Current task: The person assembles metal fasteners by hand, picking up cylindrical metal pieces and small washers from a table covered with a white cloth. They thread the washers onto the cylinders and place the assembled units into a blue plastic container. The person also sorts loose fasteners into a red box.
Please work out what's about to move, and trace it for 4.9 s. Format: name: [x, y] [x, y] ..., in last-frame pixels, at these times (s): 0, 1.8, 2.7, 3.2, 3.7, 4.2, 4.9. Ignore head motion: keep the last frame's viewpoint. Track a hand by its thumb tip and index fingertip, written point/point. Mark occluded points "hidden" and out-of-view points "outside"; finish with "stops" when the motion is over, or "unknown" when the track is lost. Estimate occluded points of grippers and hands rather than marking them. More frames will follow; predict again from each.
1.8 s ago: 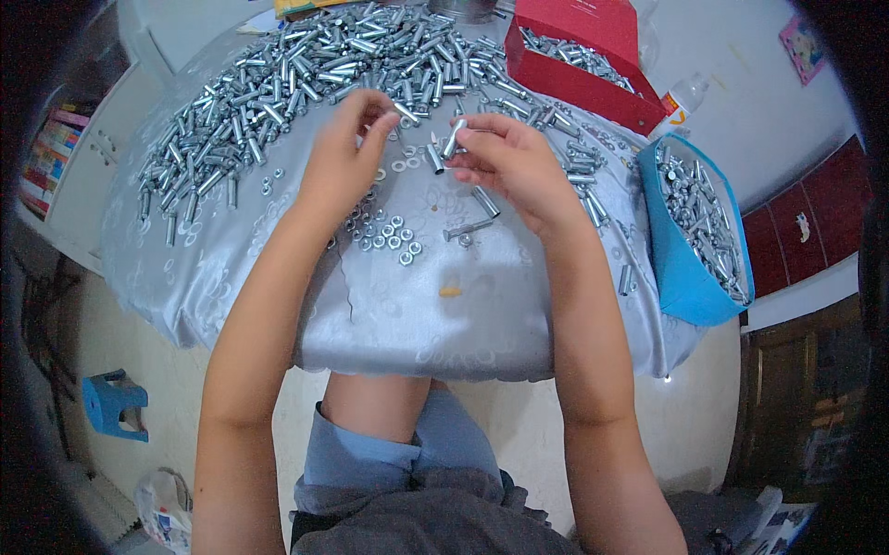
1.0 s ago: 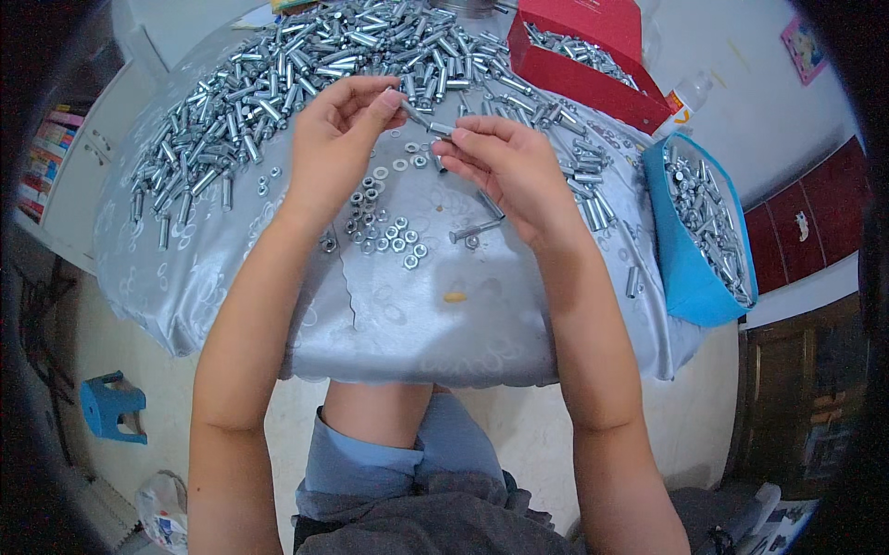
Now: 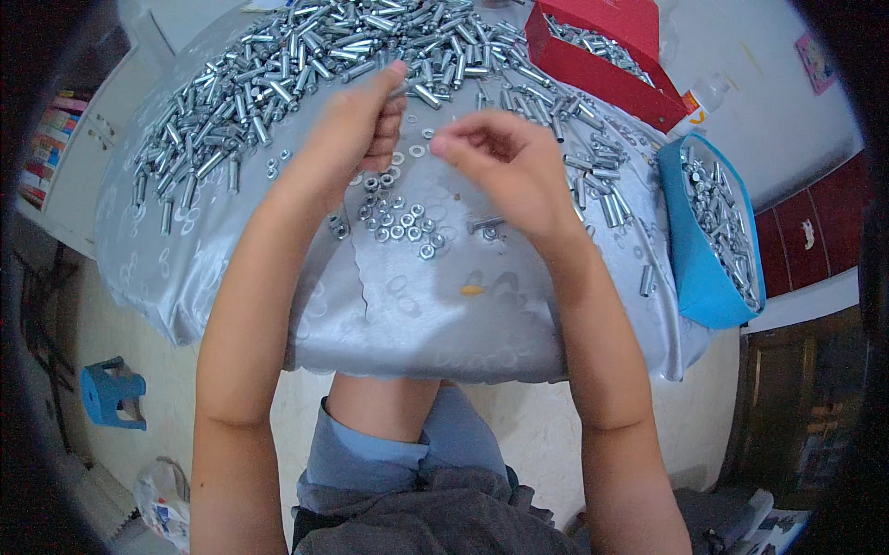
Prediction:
steel bolt: [399, 89] [397, 74] [401, 69] [408, 72] [398, 69] [399, 67] [429, 106]
flat metal washer: [417, 151] hidden [382, 189] [383, 192] [384, 188] [380, 202] [444, 105]
left hand: [405, 64]/[384, 113] [391, 53]/[377, 104] [401, 52]/[378, 108] [402, 58]/[379, 109] [390, 57]/[374, 106] [391, 55]/[372, 106] [433, 82]/[394, 129]
right hand: [442, 144]/[442, 141] [432, 184]/[405, 178] [399, 192]/[397, 181] [395, 196]/[403, 180] [407, 168]/[406, 153] [394, 202]/[391, 192] [456, 107]/[453, 107]

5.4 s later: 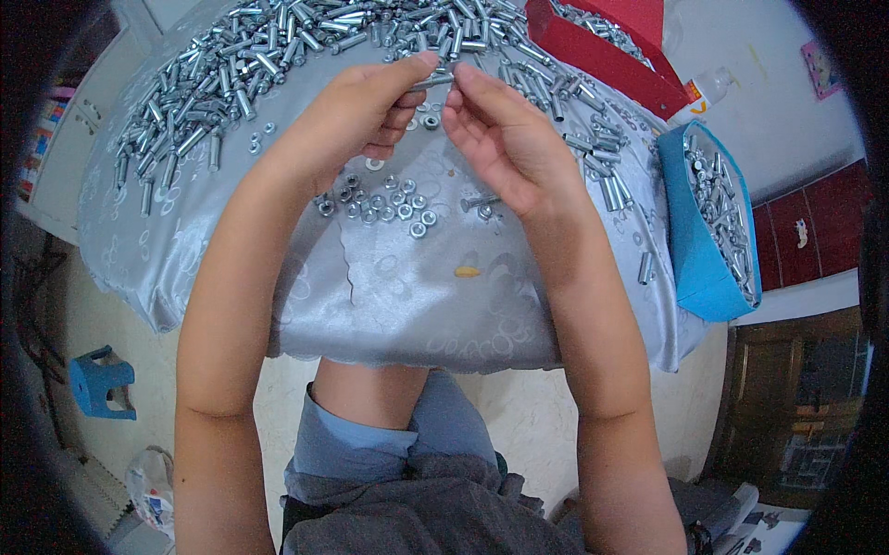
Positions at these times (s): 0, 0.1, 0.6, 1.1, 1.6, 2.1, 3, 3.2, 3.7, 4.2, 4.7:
steel bolt: [432, 80] [430, 82] [420, 70] [415, 88] [375, 44] [377, 54] [407, 86] [409, 92] [411, 110] [419, 82] [422, 89]
steel anchor sleeve: hidden hidden hidden hidden hidden [365, 57] [397, 86] [398, 93] [396, 107] [408, 83] [411, 89]
flat metal washer: [454, 69] [451, 68] [433, 70] [423, 88] [400, 69] [380, 53] [410, 86] [412, 93] [410, 109] [420, 82] [422, 89]
steel hex nut: [392, 183] [392, 183] [392, 183] [392, 183] [392, 183] [395, 178] [427, 86] [431, 92] [429, 115] [434, 82] [440, 89]
left hand: [434, 54]/[394, 106] [433, 51]/[393, 104] [422, 43]/[382, 95] [435, 45]/[401, 103] [380, 21]/[377, 54] [386, 29]/[388, 62] [415, 61]/[403, 93] [418, 66]/[409, 97] [431, 59]/[423, 108] [421, 52]/[381, 113] [427, 53]/[390, 110]
right hand: [472, 75]/[456, 75] [469, 74]/[451, 75] [446, 84]/[446, 67] [436, 89]/[439, 74] [397, 162]/[402, 138] [401, 184]/[409, 162] [441, 83]/[430, 69] [448, 91]/[429, 81] [453, 106]/[429, 105] [448, 91]/[440, 84] [441, 110]/[452, 97]

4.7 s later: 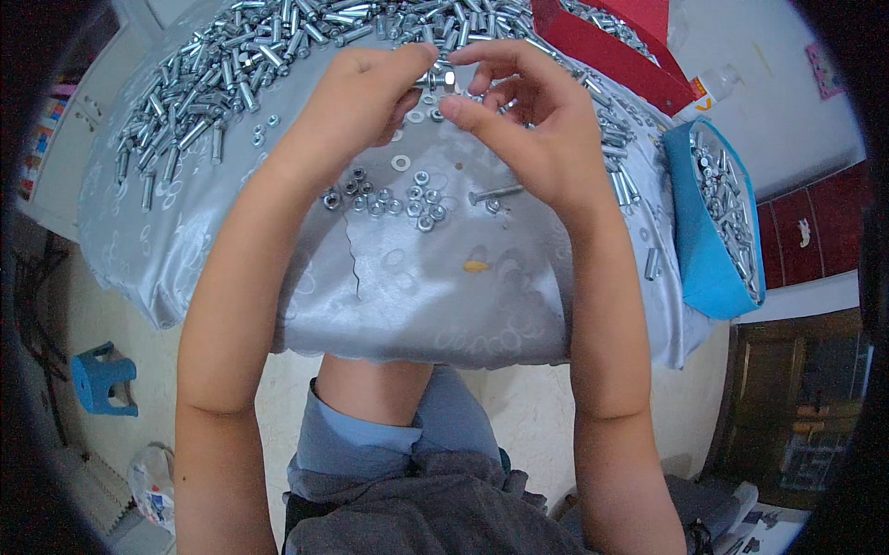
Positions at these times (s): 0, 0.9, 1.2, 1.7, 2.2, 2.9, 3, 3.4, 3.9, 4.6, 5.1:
steel bolt: [432, 80] [437, 93] [440, 97] [440, 99] [481, 168] hidden hidden hidden hidden hidden hidden
steel anchor sleeve: [421, 80] [427, 93] [432, 97] [436, 99] [482, 166] hidden hidden hidden hidden hidden hidden
flat metal washer: [432, 80] [437, 93] [443, 97] hidden hidden hidden hidden hidden hidden hidden hidden
steel anchor sleeve: hidden hidden hidden hidden [519, 163] [519, 163] [519, 163] [503, 148] [489, 131] [487, 116] [521, 160]
left hand: [436, 45]/[399, 102] [442, 61]/[413, 112] [445, 65]/[421, 116] [450, 54]/[428, 123] [488, 156]/[447, 188] [355, 7]/[333, 7] [354, 17]/[332, 11] [380, 83]/[383, 54] [354, 137]/[376, 109] [365, 125]/[377, 108] [407, 98]/[407, 86]
right hand: [452, 102]/[462, 89] [462, 123]/[473, 86] [461, 123]/[473, 83] [456, 92]/[458, 130] [579, 33]/[563, 78] [497, 97]/[518, 114] [499, 127]/[523, 128] [510, 157]/[523, 154] [492, 137]/[497, 126] [494, 124]/[495, 110] [509, 204]/[502, 177]

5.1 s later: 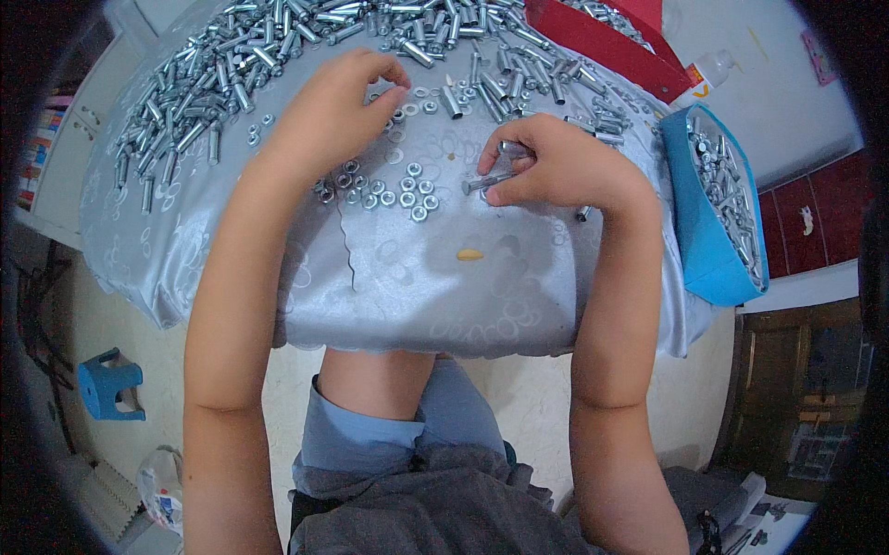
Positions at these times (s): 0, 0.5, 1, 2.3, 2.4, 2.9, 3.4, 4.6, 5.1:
steel anchor sleeve: [514, 148] [504, 102] [506, 79] [475, 70] [476, 69] [476, 72] [470, 77] [476, 78] [526, 57]
steel bolt: [489, 180] [486, 165] [427, 14] [440, 103] [442, 104] [451, 112] [448, 112] [454, 143] [418, 53]
flat metal washer: hidden hidden hidden [445, 61] [446, 61] [449, 68] [440, 66] hidden [450, 161]
left hand: [398, 92]/[398, 80] [458, 173]/[458, 153] [393, 22]/[397, 19] [436, 65]/[443, 63] [436, 65]/[442, 65] [443, 72]/[442, 81] [440, 69]/[438, 83] [450, 112]/[439, 119] [395, 32]/[393, 51]
right hand: [504, 193]/[496, 167] [487, 113]/[497, 108] [518, 51]/[475, 64] [465, 85]/[470, 60] [468, 85]/[471, 61] [473, 86]/[475, 68] [466, 91]/[468, 70] [463, 88]/[467, 68] [513, 65]/[523, 51]

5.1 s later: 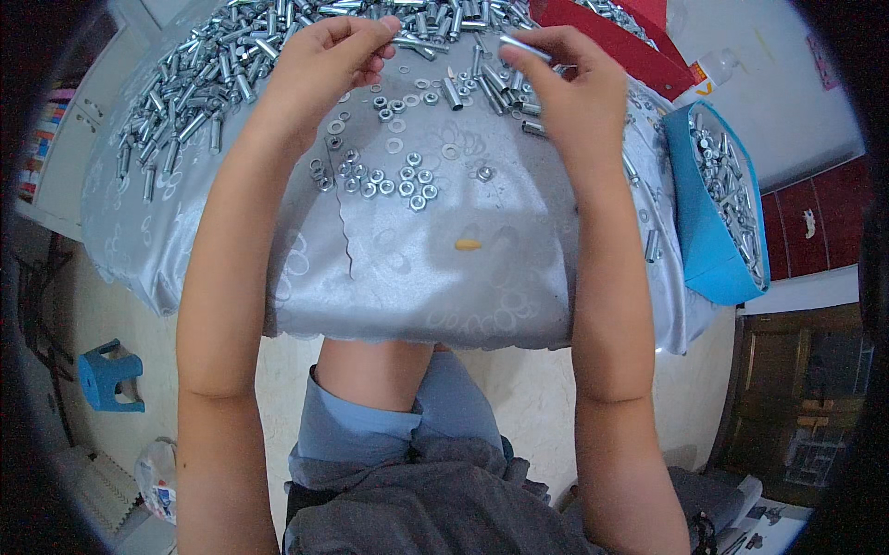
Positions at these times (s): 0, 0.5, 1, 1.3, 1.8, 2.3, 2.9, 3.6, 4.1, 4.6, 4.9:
steel anchor sleeve: [525, 49] [476, 63] [463, 72] [468, 60] [433, 67] [437, 68] [422, 70] [404, 74] stops
steel bolt: [418, 44] [432, 53] [431, 70] [437, 61] [437, 67] [441, 68] [410, 48] [421, 73] stops
flat metal washer: [450, 151] [450, 151] [450, 151] [450, 151] [450, 151] [450, 151] [450, 150] [436, 72] stops
left hand: [396, 24]/[393, 43] [417, 35]/[415, 55] [443, 51]/[425, 85] [439, 45]/[427, 73] [430, 27]/[433, 75] [426, 45]/[429, 77] [401, 33]/[411, 60] [422, 49]/[414, 75] [410, 49]/[420, 71] [408, 42]/[428, 66] [406, 36]/[428, 63]
right hand: [513, 57]/[523, 44] [462, 73]/[469, 55] [448, 86]/[455, 68] [461, 67]/[465, 54] [449, 64]/[451, 53] [462, 78]/[468, 67] [464, 150]/[463, 130] [447, 80]/[448, 63] stops

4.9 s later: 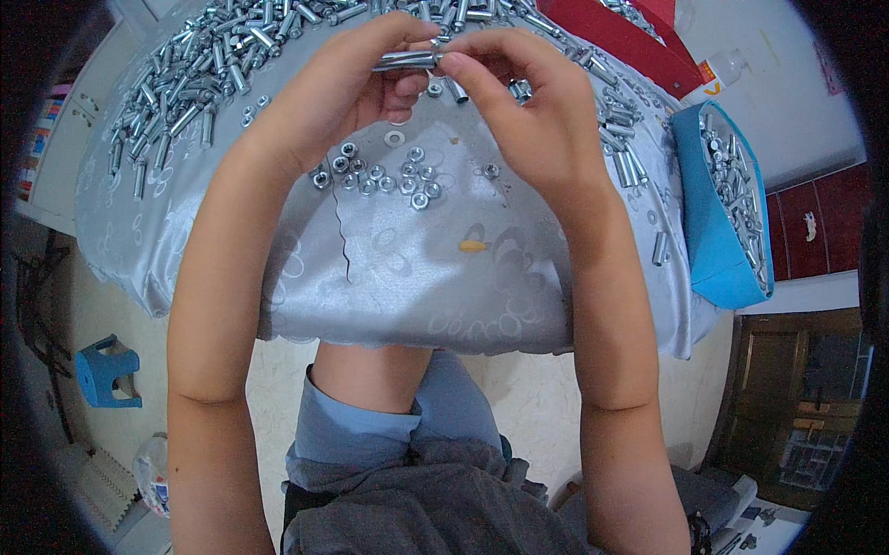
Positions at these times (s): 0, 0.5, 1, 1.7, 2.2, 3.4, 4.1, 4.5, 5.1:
steel bolt: [421, 60] hidden hidden [418, 41] [430, 38] [426, 61] [428, 61] [426, 65] [424, 70]
left hand: [410, 23]/[434, 52] [446, 33]/[446, 68] [412, 18]/[418, 43] [425, 20]/[427, 47] [430, 29]/[433, 56] [438, 38]/[426, 71] [442, 30]/[437, 73] [447, 35]/[446, 72] [431, 51]/[433, 82]
right hand: [458, 68]/[460, 54] [460, 65]/[460, 46] [462, 105]/[463, 87] [473, 95]/[455, 77] [472, 109]/[472, 99] [465, 47]/[448, 42] [451, 56]/[444, 49] [469, 59]/[476, 45] [495, 106]/[494, 97]

